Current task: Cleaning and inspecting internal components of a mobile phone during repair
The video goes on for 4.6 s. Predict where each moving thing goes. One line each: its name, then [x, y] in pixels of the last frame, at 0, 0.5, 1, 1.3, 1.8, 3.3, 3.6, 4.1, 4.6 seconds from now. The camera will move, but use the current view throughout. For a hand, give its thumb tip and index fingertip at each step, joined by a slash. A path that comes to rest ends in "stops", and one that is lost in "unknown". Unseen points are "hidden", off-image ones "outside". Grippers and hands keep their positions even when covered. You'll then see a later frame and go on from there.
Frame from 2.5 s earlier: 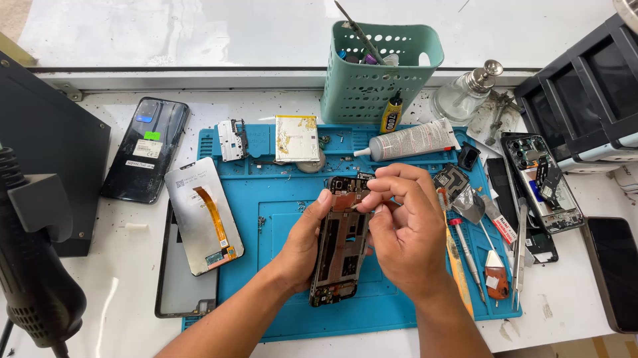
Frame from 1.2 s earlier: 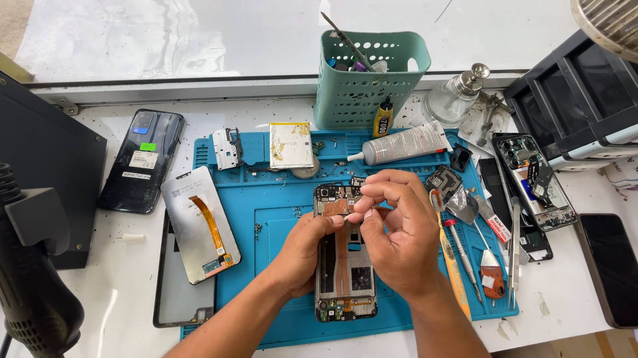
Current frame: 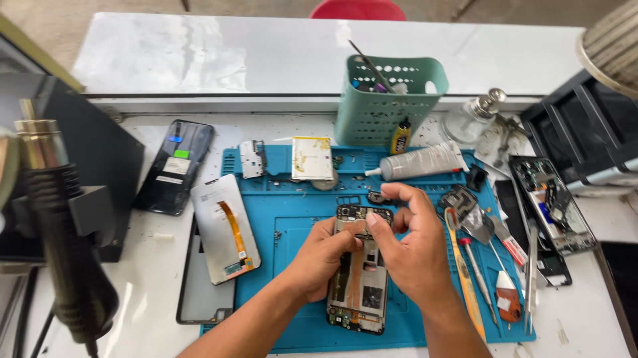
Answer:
opened phone chassis with exposed circuit boards: [360, 271] [359, 273] [368, 261] [365, 262] [364, 260] [373, 268] [374, 272] [377, 277] [377, 277]
yellow toothbrush: [465, 276] [465, 276] [465, 276] [465, 276] [465, 276] [556, 210] [580, 176] [553, 121] [569, 109]
left hand: [359, 241]/[367, 235] [363, 237]/[362, 238] [372, 228]/[382, 236] [370, 230]/[381, 232] [369, 231]/[374, 235] [378, 240]/[385, 242] [382, 243]/[385, 248] [385, 247]/[390, 252] [387, 250]/[392, 252]
right hand: [373, 216]/[382, 190] [373, 213]/[378, 194] [393, 201]/[395, 195] [396, 203]/[395, 197] [458, 270]/[457, 256] [578, 242]/[573, 225] [610, 198]/[599, 185] [577, 133]/[569, 133] [575, 129]/[576, 110]

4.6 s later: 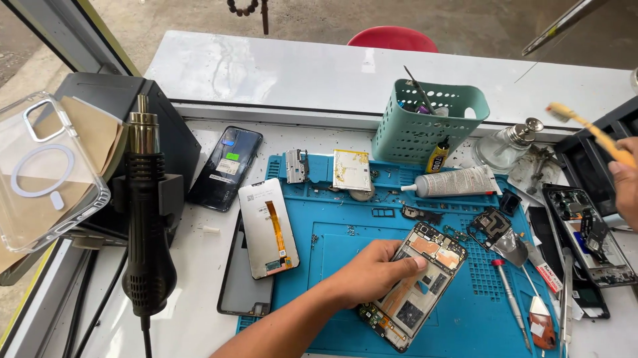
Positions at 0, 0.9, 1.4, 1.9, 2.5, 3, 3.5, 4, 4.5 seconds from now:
yellow toothbrush: [606, 142] [587, 153] [583, 155] [578, 152] [598, 146] [585, 155] [604, 152] [607, 150] [610, 149]
right hand: [613, 162]/[613, 144] [601, 170]/[600, 151] [600, 176]/[594, 149] [600, 174]/[589, 154] [613, 169]/[610, 136] [608, 178]/[598, 151] [617, 169]/[612, 139] [624, 165]/[620, 139] [619, 172]/[616, 144]

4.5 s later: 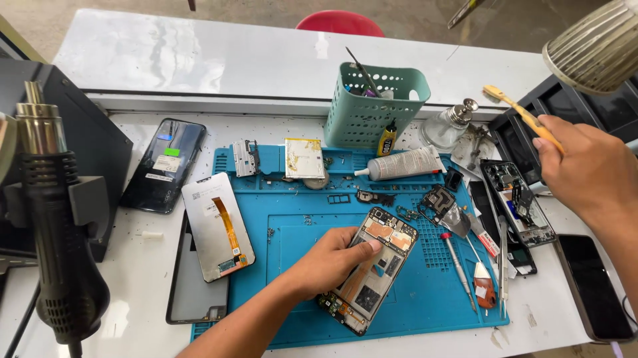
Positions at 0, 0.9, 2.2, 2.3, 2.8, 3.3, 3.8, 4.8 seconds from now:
yellow toothbrush: [534, 124] [543, 152] [419, 269] [417, 271] [416, 276] [418, 284] [417, 282] [424, 277]
left hand: [380, 242]/[383, 249] [382, 242]/[385, 247] [373, 230]/[376, 234] [373, 230]/[376, 235] [375, 233]/[380, 234] [379, 238]/[381, 241] [379, 238]/[382, 242] [380, 240]/[386, 244]
right hand: [542, 145]/[539, 120] [539, 171]/[550, 144] [428, 295]/[435, 275] [427, 299]/[433, 279] [430, 308]/[434, 286] [430, 313]/[435, 290] [430, 311]/[433, 288] [443, 302]/[444, 287]

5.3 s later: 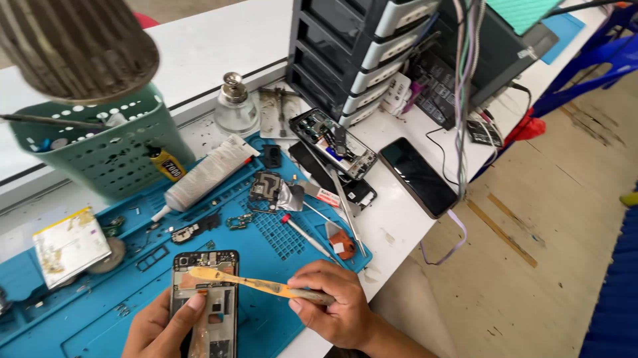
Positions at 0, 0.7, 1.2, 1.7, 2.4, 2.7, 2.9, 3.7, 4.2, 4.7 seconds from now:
opened phone chassis with exposed circuit boards: [204, 313] [203, 305] [213, 308] [210, 321] stops
yellow toothbrush: [264, 285] [268, 278] [290, 267] [287, 285] [293, 283] [274, 288] [299, 281] [275, 289] [282, 290] [305, 285]
left hand: [199, 290]/[211, 277] [200, 292]/[199, 282] [205, 280]/[224, 273] [203, 293]/[216, 293] stops
right hand: [294, 299]/[289, 281] [300, 292]/[294, 278] [314, 286]/[313, 271] [313, 296]/[307, 280] [315, 294]/[306, 276] [302, 299]/[290, 283] [322, 293]/[312, 276] [302, 304]/[290, 284] [307, 304]/[297, 286] [328, 299]/[319, 282]

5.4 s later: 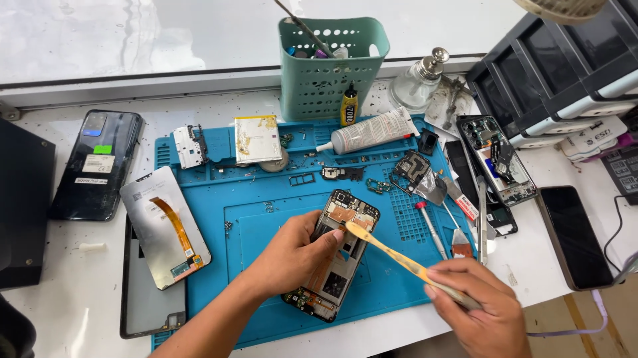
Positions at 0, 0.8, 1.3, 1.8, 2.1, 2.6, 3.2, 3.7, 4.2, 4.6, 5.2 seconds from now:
yellow toothbrush: [410, 265] [398, 261] [398, 260] [398, 263] [419, 268] [408, 265] [430, 280] [406, 271] [406, 275] [413, 278] [405, 271]
left hand: [342, 229]/[346, 234] [342, 228]/[346, 233] [342, 232]/[345, 237] [344, 233]/[346, 238] [344, 232]/[347, 236] [345, 233]/[346, 239] [346, 235]/[348, 239] [349, 238]/[344, 247] [350, 242]/[346, 249] [347, 236]/[344, 244] [347, 238]/[350, 242]
right hand: [429, 291]/[426, 268] [420, 290]/[418, 265] [415, 289]/[414, 265] [416, 293]/[415, 268] [437, 296]/[438, 273] [428, 296]/[427, 266] [452, 311]/[448, 283] [428, 301]/[425, 274] [426, 306]/[425, 280] [433, 310]/[431, 281] [422, 301]/[423, 275]

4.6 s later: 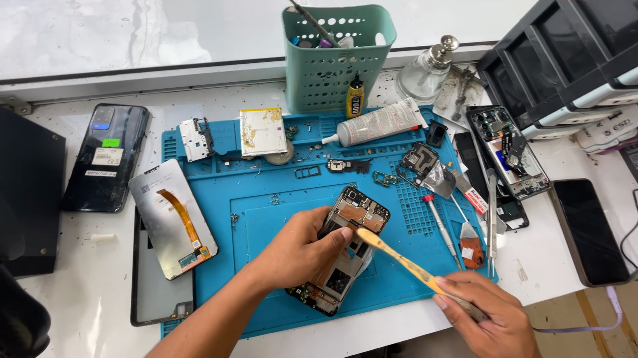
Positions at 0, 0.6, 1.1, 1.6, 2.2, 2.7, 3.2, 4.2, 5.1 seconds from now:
yellow toothbrush: [420, 272] [412, 265] [434, 268] [410, 260] [409, 259] [431, 268] [408, 261] [414, 267] [401, 261]
right hand: [439, 305]/[438, 275] [428, 295]/[430, 269] [452, 299]/[455, 273] [431, 292]/[430, 264] [428, 290]/[426, 262] [450, 297]/[449, 271] [424, 292]/[424, 264] [432, 300]/[430, 270] [421, 295]/[419, 267]

